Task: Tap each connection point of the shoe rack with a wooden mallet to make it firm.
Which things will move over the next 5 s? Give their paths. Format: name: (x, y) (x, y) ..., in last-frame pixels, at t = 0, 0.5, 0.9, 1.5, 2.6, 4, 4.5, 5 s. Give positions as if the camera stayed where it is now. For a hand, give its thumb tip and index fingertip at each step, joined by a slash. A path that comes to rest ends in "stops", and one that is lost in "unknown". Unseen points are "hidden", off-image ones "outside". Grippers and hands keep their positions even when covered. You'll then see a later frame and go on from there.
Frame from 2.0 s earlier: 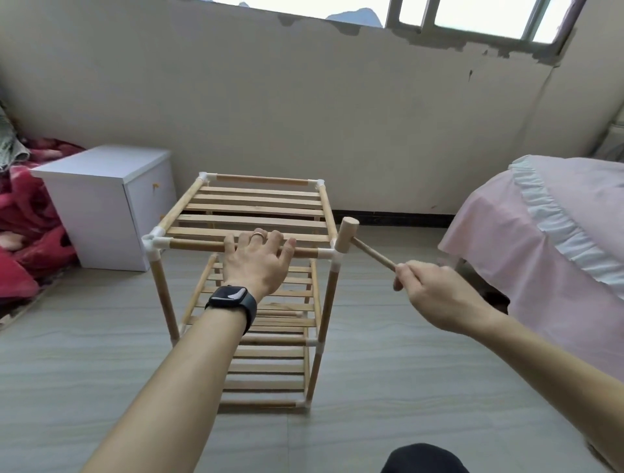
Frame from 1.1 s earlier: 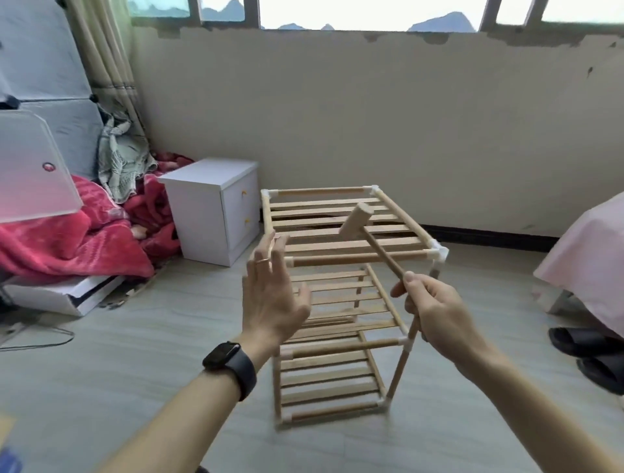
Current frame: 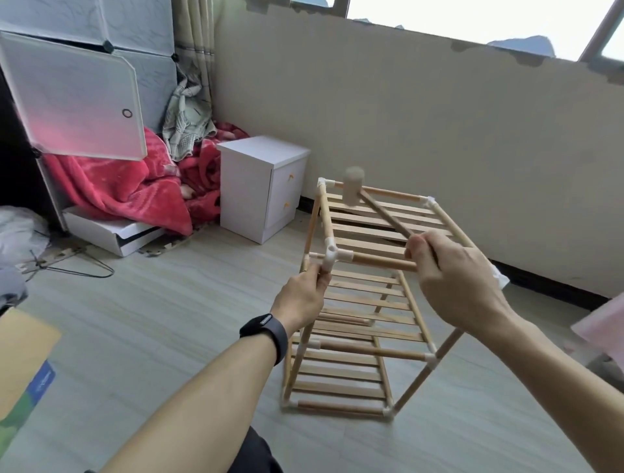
wooden slatted shoe rack: (369, 300) (390, 313) (394, 303) (408, 321) (395, 321) (407, 315) (430, 326) (417, 314)
small wooden mallet: (374, 205) (422, 224) (430, 248) (397, 238) (398, 178) (471, 237) (427, 234) (457, 222)
left hand: (329, 269)/(327, 278) (364, 310)/(375, 309) (322, 244)/(302, 210) (354, 269)/(345, 277) (352, 271)/(346, 277) (409, 346)/(425, 333) (345, 241)/(342, 246) (365, 268)/(363, 281)
right hand: (416, 233)/(410, 256) (433, 253)/(423, 276) (460, 276)/(466, 299) (440, 244)/(437, 275) (426, 221)/(430, 250) (488, 266)/(479, 286) (453, 263)/(449, 283) (478, 254)/(468, 270)

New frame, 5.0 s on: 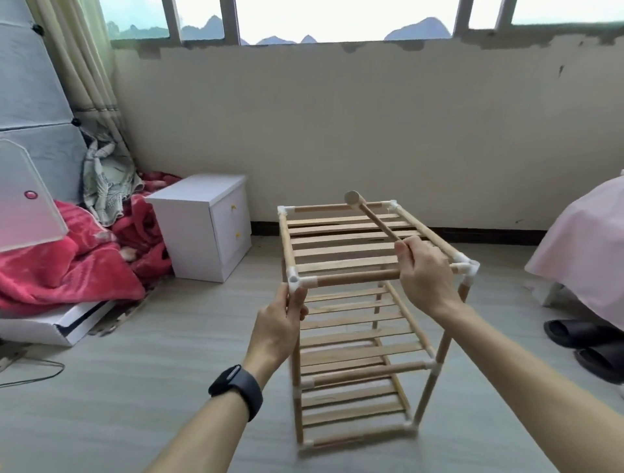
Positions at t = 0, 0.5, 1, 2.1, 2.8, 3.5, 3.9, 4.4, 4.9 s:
wooden slatted shoe rack: (359, 317) (349, 320) (340, 322) (346, 324) (339, 321) (337, 317) (345, 316) (356, 315) (357, 304)
small wooden mallet: (372, 216) (337, 191) (312, 216) (309, 281) (292, 220) (280, 259) (402, 317) (436, 441) (387, 372)
left hand: (300, 288)/(304, 300) (303, 293)/(303, 293) (300, 300)/(299, 300) (296, 301)/(297, 302) (296, 301)/(297, 300) (296, 303)/(296, 308) (295, 308)/(299, 315) (296, 309)/(299, 327) (319, 266)/(319, 282)
right hand: (399, 241)/(397, 258) (379, 234)/(374, 264) (356, 235)/(363, 267) (344, 290)/(355, 314) (311, 156)/(304, 176) (269, 184)/(274, 212) (412, 240)/(416, 263) (400, 358)/(403, 379) (377, 315)/(375, 323)

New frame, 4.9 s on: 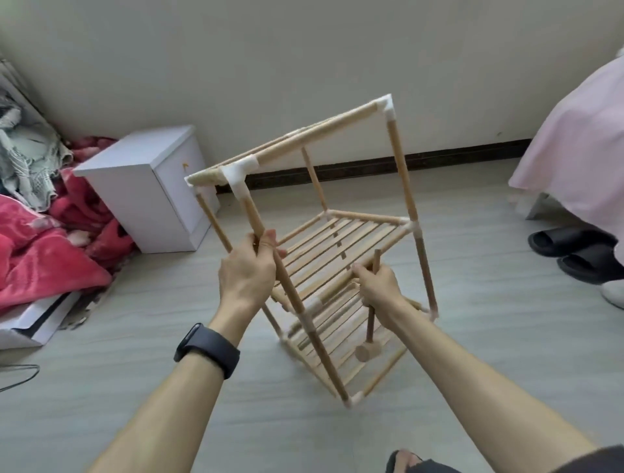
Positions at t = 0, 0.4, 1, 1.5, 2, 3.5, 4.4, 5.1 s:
wooden slatted shoe rack: (327, 258) (324, 272) (345, 329) (345, 320) (341, 302) (337, 303) (339, 302) (331, 294)
small wooden mallet: (371, 324) (374, 291) (392, 327) (386, 297) (370, 322) (369, 304) (372, 328) (503, 315)
left hand: (269, 224)/(274, 242) (232, 248)/(221, 256) (273, 352)/(266, 359) (351, 353)/(339, 354) (347, 320)/(338, 318) (344, 320)/(331, 323) (344, 322)/(329, 325) (407, 320)/(393, 313)
right hand: (354, 265)/(353, 273) (339, 237)/(339, 245) (345, 288)/(347, 296) (418, 262)/(398, 284) (397, 346)/(387, 350) (400, 337)/(399, 336) (397, 353)/(400, 359) (532, 355)/(516, 361)

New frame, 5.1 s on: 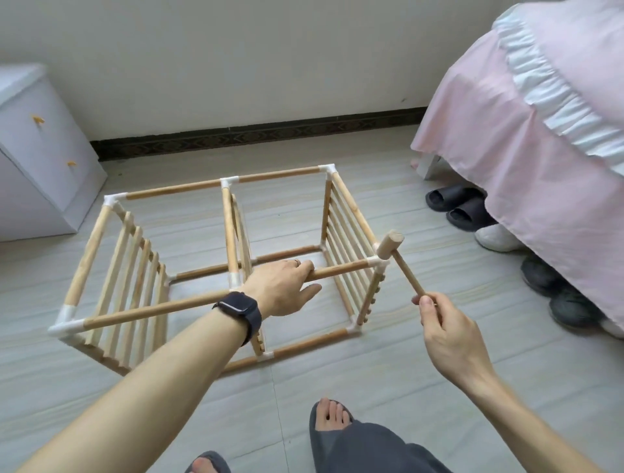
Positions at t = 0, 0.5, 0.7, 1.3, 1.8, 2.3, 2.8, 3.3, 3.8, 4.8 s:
wooden slatted shoe rack: (239, 265) (244, 263) (242, 265) (240, 267) (232, 269) (223, 273) (221, 272) (222, 272) (223, 272) (218, 273)
small wooden mallet: (403, 265) (401, 266) (437, 216) (433, 219) (382, 238) (378, 257) (386, 241) (406, 270) (385, 278) (379, 259)
left hand: (320, 282)/(307, 276) (331, 272)/(309, 279) (330, 273)/(308, 279) (328, 275)/(306, 280) (320, 280)/(298, 287) (310, 285)/(289, 290) (310, 285)/(288, 290) (310, 286)/(289, 290) (310, 285)/(289, 290) (283, 281)/(279, 264)
right hand: (425, 298)/(412, 305) (428, 289)/(423, 301) (454, 266)/(441, 266) (449, 266)/(439, 268) (401, 261)/(396, 243) (397, 212)/(391, 222) (408, 225)/(396, 228) (418, 308)/(403, 305) (420, 321)/(410, 288) (402, 308)/(396, 277)

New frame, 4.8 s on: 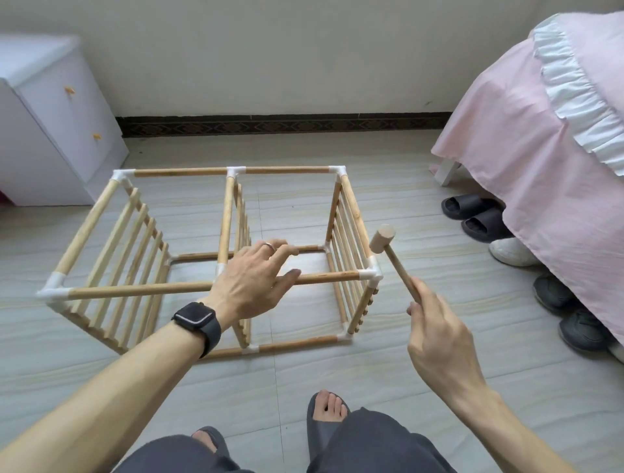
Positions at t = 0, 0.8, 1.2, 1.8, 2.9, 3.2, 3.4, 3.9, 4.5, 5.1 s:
wooden slatted shoe rack: (234, 256) (256, 263) (310, 251) (307, 246) (312, 246) (313, 242) (322, 233) (290, 235) (263, 246) (266, 244)
small wooden mallet: (394, 258) (261, 242) (250, 262) (244, 288) (251, 270) (289, 232) (287, 231) (328, 212) (259, 255) (238, 310)
left hand: (296, 270)/(293, 253) (127, 313)/(106, 294) (229, 307)/(231, 304) (231, 306)/(232, 308) (232, 306)/(233, 301) (202, 264)/(207, 229) (212, 252)/(236, 237) (277, 290)/(280, 284) (195, 298)/(181, 283) (228, 314)/(230, 310)
right hand: (412, 308)/(409, 278) (289, 268)/(281, 266) (286, 290)/(282, 292) (278, 299)/(286, 314) (286, 285)/(289, 305) (308, 259)/(305, 282) (301, 260)/(295, 278) (345, 232)/(345, 242) (290, 276)/(291, 292) (273, 325)/(287, 334)

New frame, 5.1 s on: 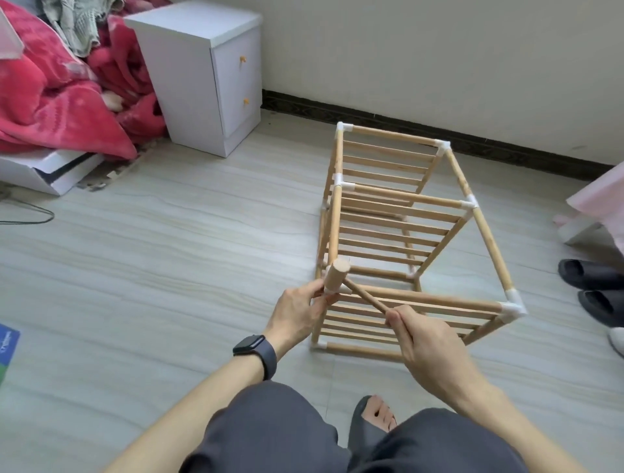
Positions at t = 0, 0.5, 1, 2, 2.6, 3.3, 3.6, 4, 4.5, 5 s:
wooden slatted shoe rack: (392, 239) (391, 241) (389, 242) (384, 238) (383, 230) (394, 232) (398, 234) (387, 241) (394, 251) (383, 263)
small wooden mallet: (357, 290) (394, 231) (379, 256) (364, 252) (321, 261) (446, 359) (474, 351) (556, 332) (525, 294) (449, 306)
left hand: (337, 289)/(336, 286) (337, 289)/(334, 286) (339, 289)/(336, 286) (337, 290)/(334, 292) (335, 295)/(332, 294) (313, 244)/(357, 235) (331, 273)/(362, 276) (412, 298)/(423, 277) (369, 268)/(347, 267) (373, 294)/(354, 286)
right hand: (391, 316)/(393, 330) (417, 278)/(404, 288) (407, 298)/(400, 308) (380, 179)/(375, 200) (309, 211)/(316, 245) (375, 293)/(382, 294) (415, 290)/(423, 306) (505, 275)/(500, 274) (522, 254)/(519, 272) (491, 330)/(453, 314)

